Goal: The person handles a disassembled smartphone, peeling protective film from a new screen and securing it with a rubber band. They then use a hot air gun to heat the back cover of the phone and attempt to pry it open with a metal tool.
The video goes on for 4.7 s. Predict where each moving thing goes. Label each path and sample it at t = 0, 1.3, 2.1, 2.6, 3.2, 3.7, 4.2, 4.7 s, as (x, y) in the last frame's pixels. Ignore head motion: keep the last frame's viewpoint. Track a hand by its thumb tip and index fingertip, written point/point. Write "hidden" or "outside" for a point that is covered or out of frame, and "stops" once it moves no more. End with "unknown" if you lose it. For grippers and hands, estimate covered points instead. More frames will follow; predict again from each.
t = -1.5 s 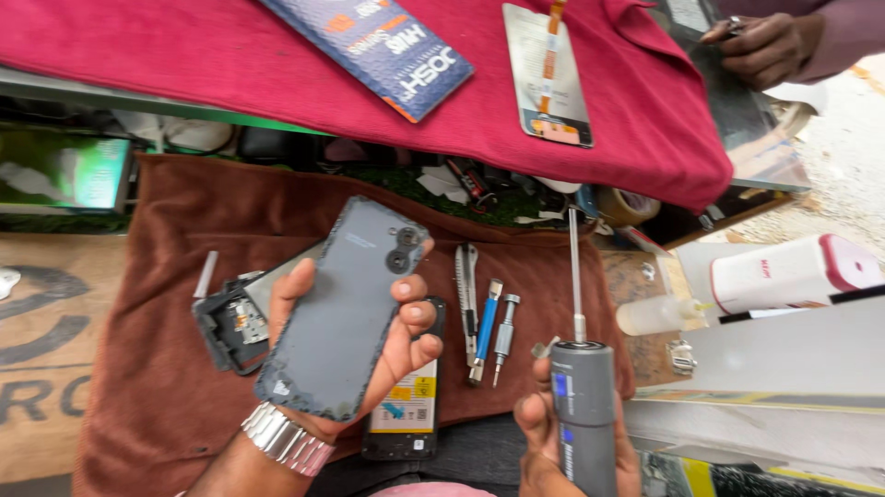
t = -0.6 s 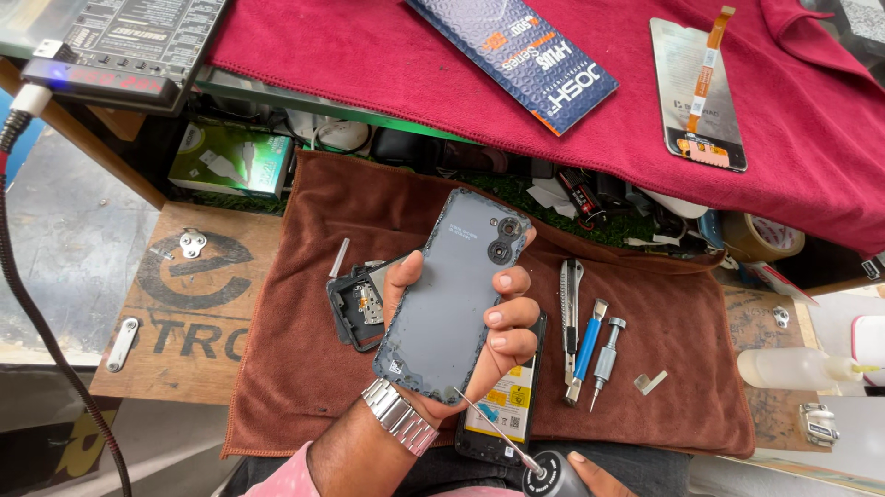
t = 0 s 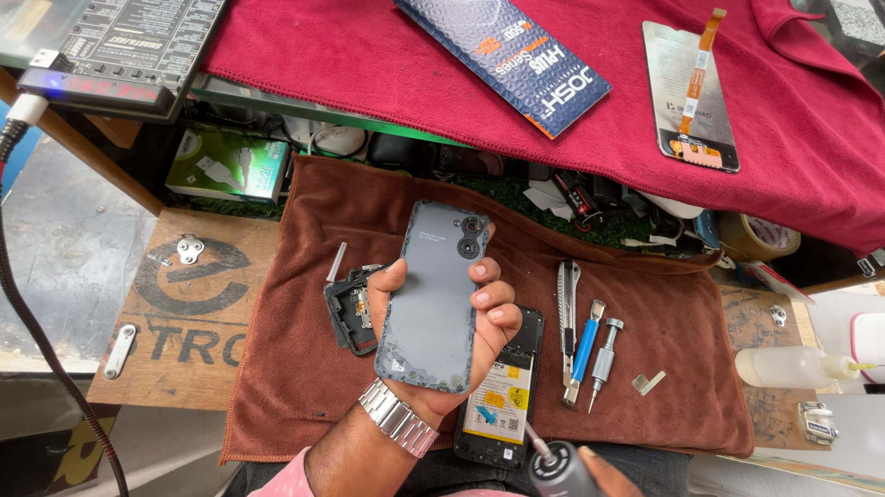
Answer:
gray electric glue remover tool: (559, 472) (546, 479) (544, 478) stops
left hand: (398, 263)/(468, 251) (404, 268)/(500, 235) (402, 267)/(497, 233) (403, 266)/(494, 239) (405, 268)/(499, 235) (402, 266)/(498, 232) (408, 271)/(502, 237) (410, 272)/(502, 238)
right hand: (572, 443)/(586, 414) (560, 445)/(575, 415) (560, 451)/(574, 418) stops

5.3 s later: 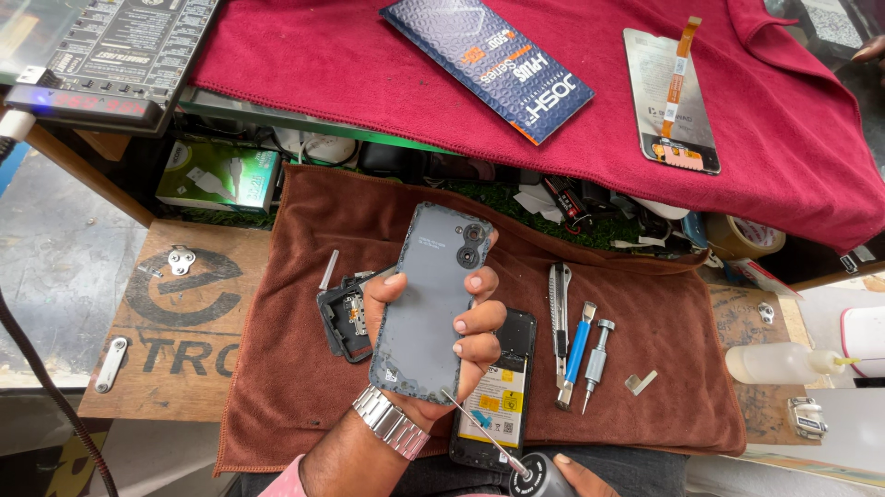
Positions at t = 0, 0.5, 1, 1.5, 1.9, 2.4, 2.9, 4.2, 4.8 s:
gray phone back cover: (431, 302) (429, 302) (369, 277) (401, 290) (402, 289) (400, 288) (403, 293) (408, 299) (441, 307)
gray electric glue remover tool: (536, 476) (536, 472) (594, 444) (599, 428) (606, 430) (610, 437) (645, 483) (805, 470) (814, 465)
left hand: (394, 277)/(489, 240) (395, 278)/(488, 238) (329, 260)/(391, 219) (370, 268)/(430, 237) (372, 268)/(433, 237) (368, 265)/(425, 236) (375, 273)/(435, 242) (384, 279)/(439, 255) (427, 280)/(467, 245)
right hand: (549, 457)/(562, 415) (545, 460)/(557, 415) (592, 453)/(603, 401) (594, 428)/(604, 390) (604, 434)/(625, 393) (612, 442)/(628, 397) outside/(619, 435) outside/(793, 368) outside/(801, 359)

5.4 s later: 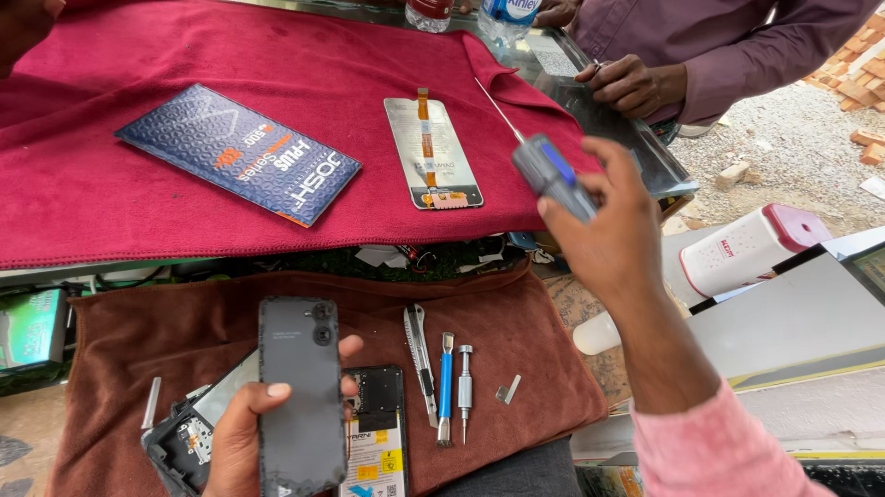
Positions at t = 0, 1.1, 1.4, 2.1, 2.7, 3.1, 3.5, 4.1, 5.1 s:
gray phone back cover: (301, 393) (323, 424) (271, 393) (253, 386) (362, 420) (370, 416) (369, 412) (364, 406) (348, 416)
gray electric glue remover tool: (556, 179) (520, 161) stops
small metal blade: (509, 391) (441, 412) (399, 404) hidden hidden hidden (400, 379) hidden hidden
opened phone body with battery: (373, 436) (373, 436) (373, 436) (354, 436) (433, 371) (445, 357) stops
left hand: (282, 384)/(330, 342) (306, 378)/(380, 361) (256, 364)/(270, 336) (231, 363)/(238, 329) (360, 431)/(336, 335) (372, 457)/(370, 385) (370, 451)/(363, 372) (376, 440)/(359, 364) (370, 449)/(339, 359)
right hand: (550, 210)/(589, 153) (448, 429)/(445, 412) (414, 421)/(399, 404) (327, 492)/(344, 381) (438, 380)/(442, 349) (409, 396)/(404, 383) (406, 384)/(406, 374) (406, 400)/(396, 390) (377, 376)/(377, 367)

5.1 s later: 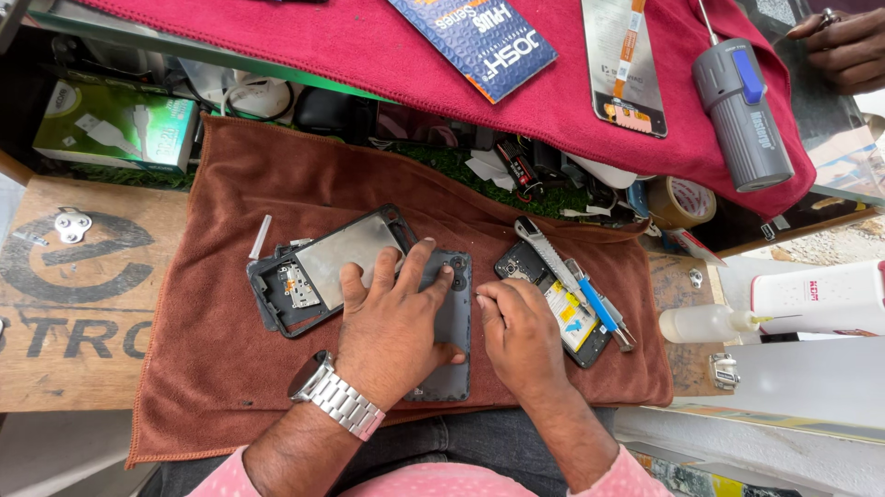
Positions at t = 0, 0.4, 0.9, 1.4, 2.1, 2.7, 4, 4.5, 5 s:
gray phone back cover: (442, 326) (440, 326) (445, 325) (443, 323) (442, 323) (450, 291) (446, 290) stops
small metal blade: hidden (468, 310) hidden hidden hidden hidden (490, 358) hidden hidden
left hand: (454, 364)/(448, 269) (453, 358)/(447, 270) (452, 334)/(447, 270) (450, 337)/(447, 270) (452, 339)/(448, 270) (457, 327)/(459, 268) (456, 340)/(454, 273) stops
right hand: (481, 299)/(482, 290) (479, 316)/(474, 305) (486, 365)/(479, 351) (477, 330)/(476, 317) (483, 390)/(477, 378) (489, 373)/(484, 369) (502, 359)/(497, 352) (488, 315)/(481, 304) (497, 352)/(489, 338)

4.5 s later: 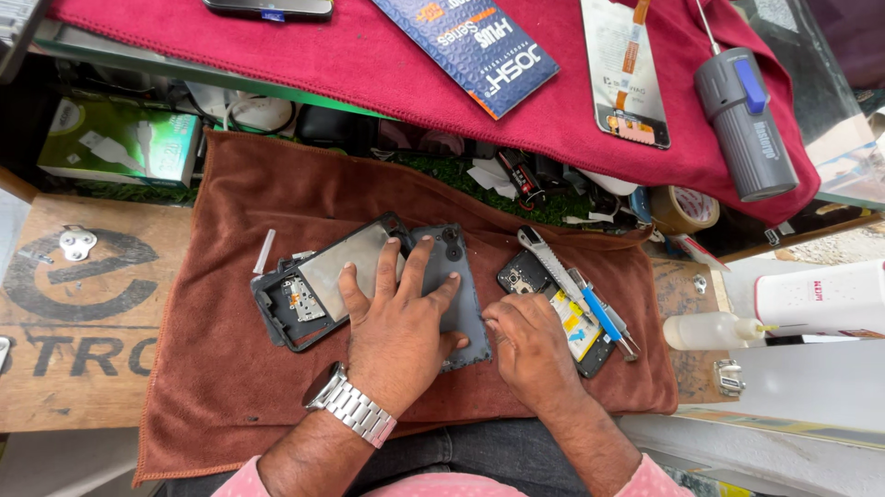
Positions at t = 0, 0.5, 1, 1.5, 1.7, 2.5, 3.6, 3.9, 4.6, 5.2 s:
right hand: (492, 327)/(485, 316) (502, 363)/(494, 350) (493, 319)/(485, 308) (508, 368)/(494, 353) (508, 376)/(497, 365) (495, 379)/(488, 366) (498, 367)/(498, 356) (505, 379)/(494, 360) (503, 363)/(502, 354) (500, 373)/(496, 362)

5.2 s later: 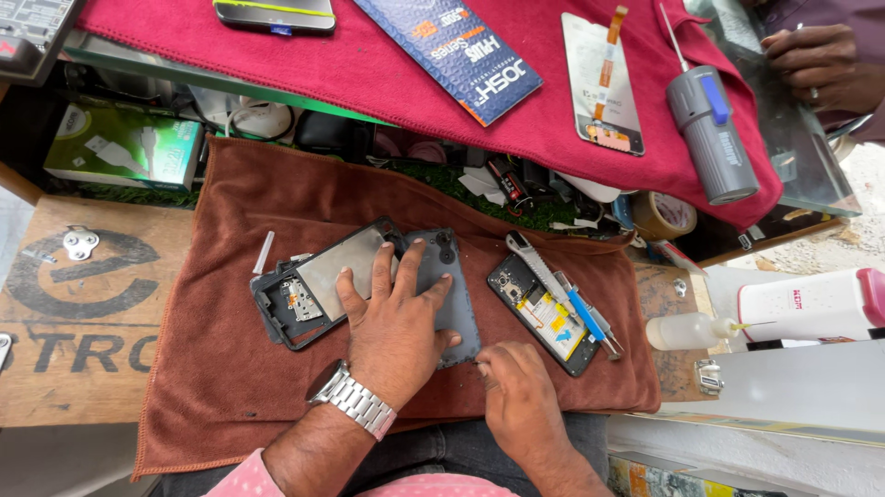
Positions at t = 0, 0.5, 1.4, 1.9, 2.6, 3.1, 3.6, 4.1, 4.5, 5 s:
gray phone back cover: (442, 298) (442, 297) (446, 300) (443, 294) (444, 302) (447, 298) (470, 297) (451, 253) (440, 248) (464, 309)
small metal blade: (479, 358) (474, 361) (489, 367) (498, 371) (520, 316) (511, 332) (518, 329) hidden hidden hidden
opened phone body with battery: (543, 313) (543, 313) (543, 313) (543, 313) (543, 313) (543, 313) (543, 313) (549, 314) (543, 305) (520, 336)
left hand: (453, 343)/(450, 277) (452, 344)/(449, 277) (456, 351)/(454, 285) (489, 376)/(478, 365) (460, 402)/(474, 328) (462, 382)/(469, 316) (452, 359)/(480, 297) (430, 292)/(440, 239) (436, 293)/(433, 237) (453, 321)/(461, 297)
right hand: (491, 366)/(486, 356) (491, 365)/(488, 355) (493, 351)/(487, 342) (497, 379)/(491, 370) (515, 339)/(511, 324) (486, 379)/(499, 334) (485, 380)/(500, 325) (535, 349)/(556, 309) (538, 343)/(551, 307) (529, 327)/(511, 326)

